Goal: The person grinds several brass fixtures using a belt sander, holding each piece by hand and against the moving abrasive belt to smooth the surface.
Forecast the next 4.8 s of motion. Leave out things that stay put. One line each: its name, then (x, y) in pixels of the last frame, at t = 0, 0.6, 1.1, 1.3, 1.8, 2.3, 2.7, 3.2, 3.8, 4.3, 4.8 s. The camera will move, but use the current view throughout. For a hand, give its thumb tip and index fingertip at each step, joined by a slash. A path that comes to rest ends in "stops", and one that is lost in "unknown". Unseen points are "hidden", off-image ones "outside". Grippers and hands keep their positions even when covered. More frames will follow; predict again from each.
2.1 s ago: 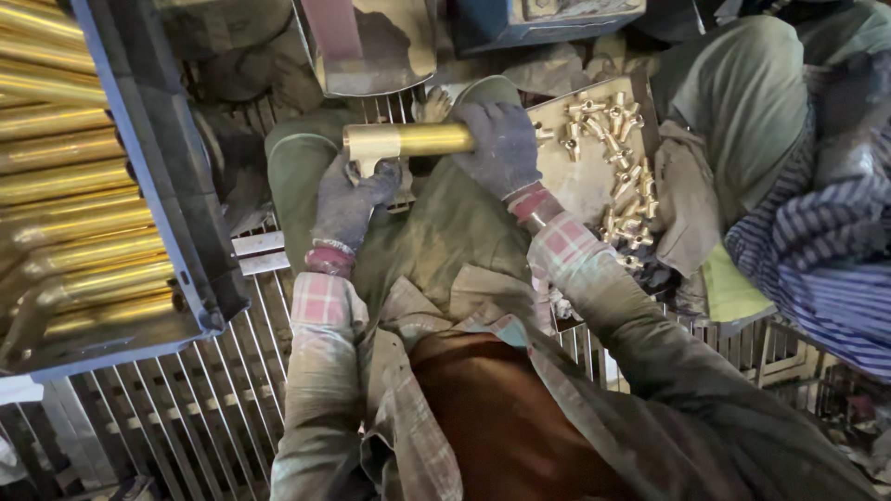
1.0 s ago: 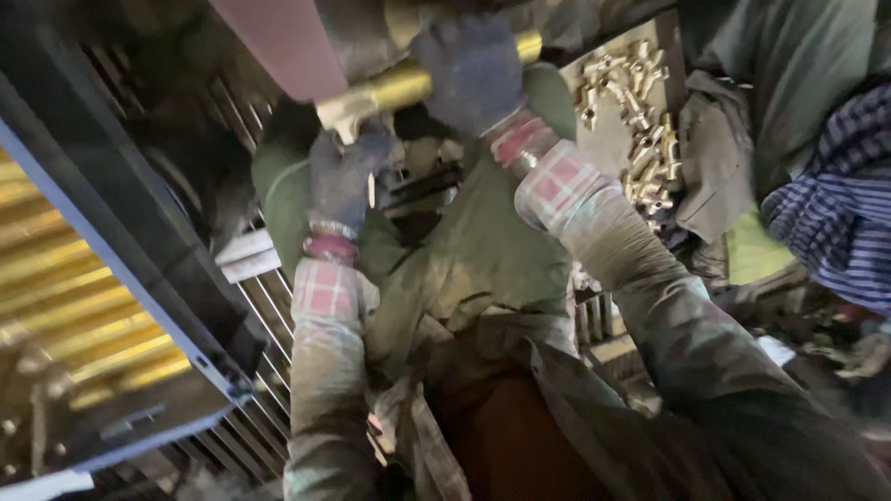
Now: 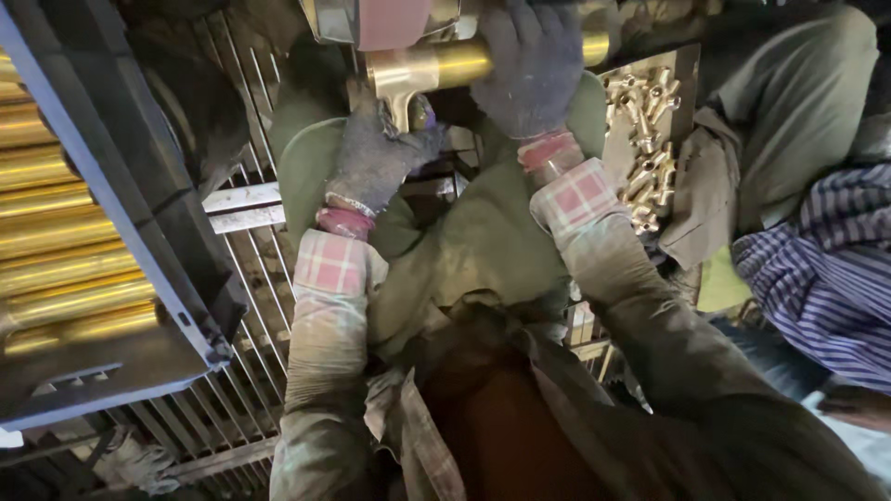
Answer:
brass faucet body with side spout: (473, 61) (470, 35) (457, 49) (463, 61) (469, 42) (455, 51) (450, 54) (456, 55) (461, 63) (514, 265) (607, 218)
left hand: (376, 71)/(409, 76) (414, 109)/(395, 64) (418, 115)/(404, 91) (408, 111)/(404, 104) (414, 118)/(390, 68) (401, 121)/(395, 99) (391, 98)/(376, 64) (409, 136)/(387, 79) (407, 123)/(403, 98) (454, 207)/(467, 168) (537, 289)/(507, 233)
right hand: (496, 58)/(492, 15) (485, 31)/outside (461, 41)/(465, 18) (461, 49)/(463, 27) (478, 42)/outside (439, 44)/(450, 21) (445, 44)/(452, 11) (456, 53)/(460, 10) (446, 61)/(451, 29) (512, 293)/(484, 269) (593, 245)/(588, 184)

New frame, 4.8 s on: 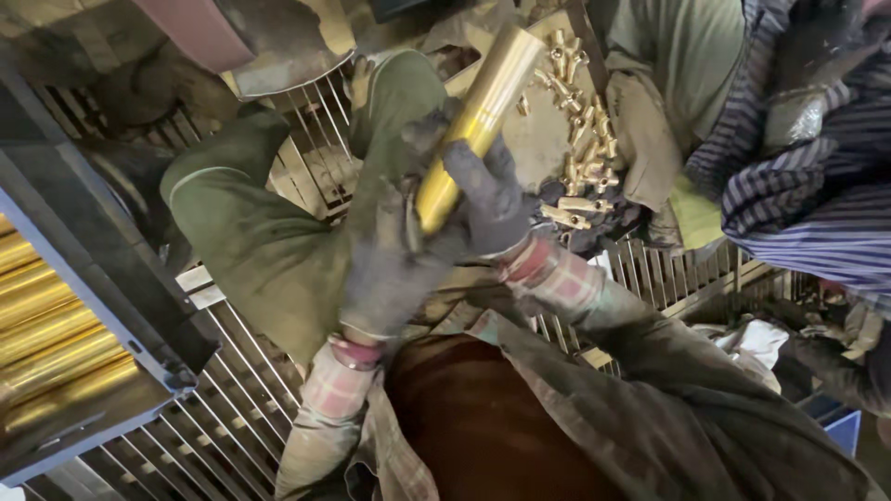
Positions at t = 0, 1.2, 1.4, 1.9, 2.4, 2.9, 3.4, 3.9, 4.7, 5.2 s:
brass faucet body with side spout: (473, 136) (236, 116) (233, 117) (236, 114) (222, 109) (228, 112) (230, 104) (221, 118) (214, 123) (228, 124)
left hand: (446, 231)/(396, 183) (215, 123)/(181, 83) (215, 119)/(179, 80) (235, 132)/(218, 94) (210, 112)/(185, 74) (240, 124)/(205, 75) (228, 111)/(197, 60) (230, 122)/(204, 76) (241, 117)/(193, 75) (246, 127)/(219, 86)
right hand: (457, 157)/(446, 113) (322, 146)/(326, 131) (321, 152)/(330, 149) (319, 127)/(322, 133) (325, 171)/(309, 134) (331, 146)/(327, 141) (340, 152)/(332, 132) (312, 159)/(314, 153) (318, 177)/(286, 132) (319, 131)/(313, 136)

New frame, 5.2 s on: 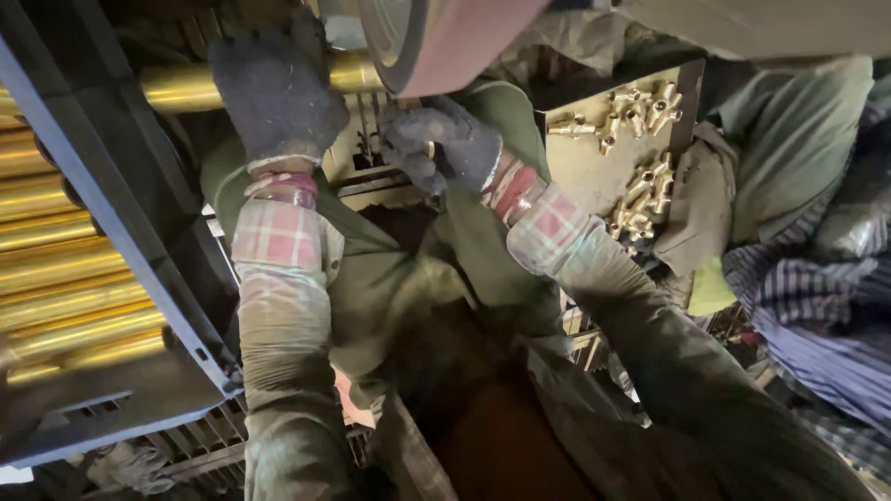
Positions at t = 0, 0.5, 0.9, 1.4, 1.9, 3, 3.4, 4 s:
brass faucet body with side spout: (301, 81) (287, 71) (291, 77) (279, 66) (288, 86) (335, 84) (322, 60) (368, 151)
left hand: (314, 82)/(297, 27) (326, 60)/(296, 20) (306, 78)/(296, 21) (317, 65)/(296, 4) (322, 74)/(307, 27) (296, 86)/(271, 29) (306, 57)/(287, 2) (370, 169)/(338, 117)
right hand: (409, 128)/(392, 121) (383, 165)/(359, 119) (410, 126)/(390, 120) (385, 164)/(363, 125) (394, 151)/(378, 144) (402, 129)/(412, 102) (420, 140)/(419, 143) (429, 173)/(433, 115)

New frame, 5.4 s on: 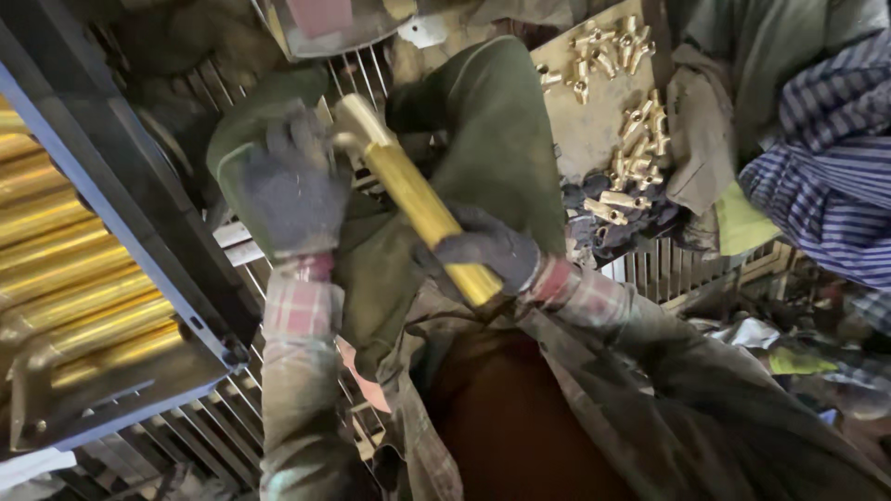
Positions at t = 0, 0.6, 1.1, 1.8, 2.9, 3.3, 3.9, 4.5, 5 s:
brass faucet body with side spout: (412, 195) (370, 102) (364, 96) (360, 92) (403, 209) (383, 194) (348, 122) (351, 140) (359, 109)
left hand: (335, 153)/(295, 109) (305, 56)/(287, 27) (314, 53)/(280, 16) (324, 64)/(280, 23) (342, 161)/(324, 130) (336, 137)/(301, 94) (285, 101)/(269, 100) (322, 75)/(298, 68) (325, 77)/(313, 84)
right hand: (448, 250)/(412, 229) (374, 113)/(348, 127) (354, 98)/(344, 125) (363, 94)/(351, 107) (455, 302)/(419, 240) (453, 323)/(422, 221) (357, 218)/(345, 140) (358, 216)/(328, 166) (367, 225)/(340, 154)

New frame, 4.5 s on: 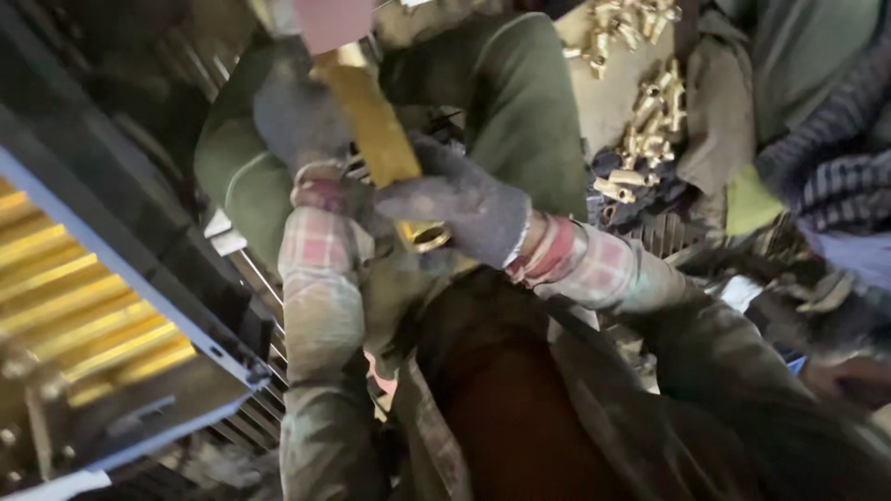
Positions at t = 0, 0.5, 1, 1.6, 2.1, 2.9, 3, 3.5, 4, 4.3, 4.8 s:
brass faucet body with side spout: (379, 139) (383, 102) (362, 115) (374, 125) (426, 187) (468, 250) (460, 256) (431, 213) (389, 121) (380, 109) (384, 122)
left hand: (336, 60)/(309, 51) (337, 57)/(323, 65) (350, 78)/(336, 81) (347, 64)/(337, 59) (370, 116)/(336, 100) (300, 247)/(265, 217) (324, 234)/(292, 201) (349, 135)/(336, 97) (316, 64)/(325, 41) (292, 59)/(312, 31) (297, 59)/(316, 33)
right hand: (398, 230)/(368, 186) (407, 238)/(380, 171) (401, 219)/(363, 146) (422, 199)/(351, 191) (486, 277)/(441, 257) (533, 366)/(494, 291) (530, 361)/(495, 281) (490, 318)/(452, 243) (433, 206)/(390, 198) (422, 214)/(374, 186) (385, 228)/(356, 179)

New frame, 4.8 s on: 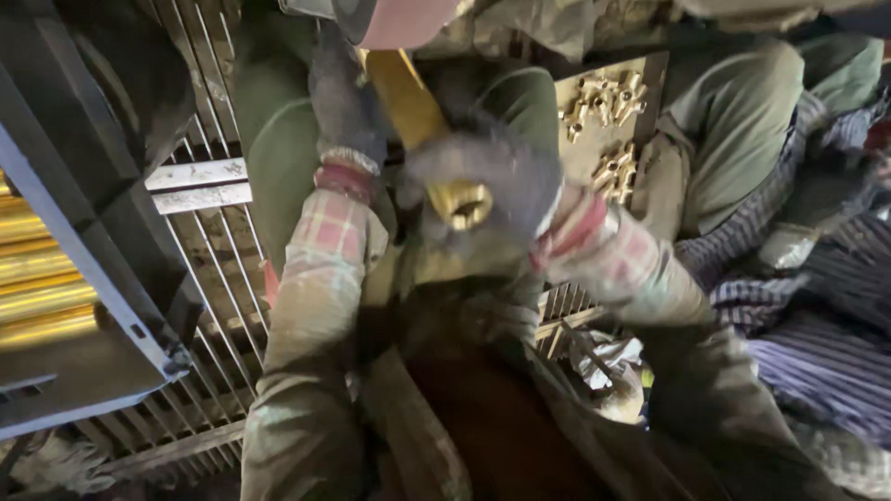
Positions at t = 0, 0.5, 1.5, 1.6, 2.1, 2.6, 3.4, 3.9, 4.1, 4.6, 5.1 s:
brass faucet body with side spout: (416, 117) (415, 116) (390, 114) (385, 127) (396, 189) (444, 230) (380, 127) (374, 91) (376, 123) (394, 105) (406, 109)
left hand: (327, 39)/(350, 22) (328, 32)/(353, 18) (310, 28)/(342, 14) (304, 29)/(343, 21) (325, 89)/(326, 59) (372, 167)/(347, 115) (317, 34)/(349, 27) (331, 40)/(365, 40) (329, 36)/(365, 39) (348, 28)/(382, 33) (334, 34)/(351, 14)
right hand: (436, 205)/(407, 154) (433, 200)/(416, 151) (416, 149)/(397, 157) (414, 163)/(388, 172) (431, 283)/(416, 241) (485, 367)/(465, 255) (379, 210)/(380, 173) (387, 182)/(350, 158) (393, 215)/(367, 182) (390, 217)/(384, 157) (426, 182)/(420, 135)

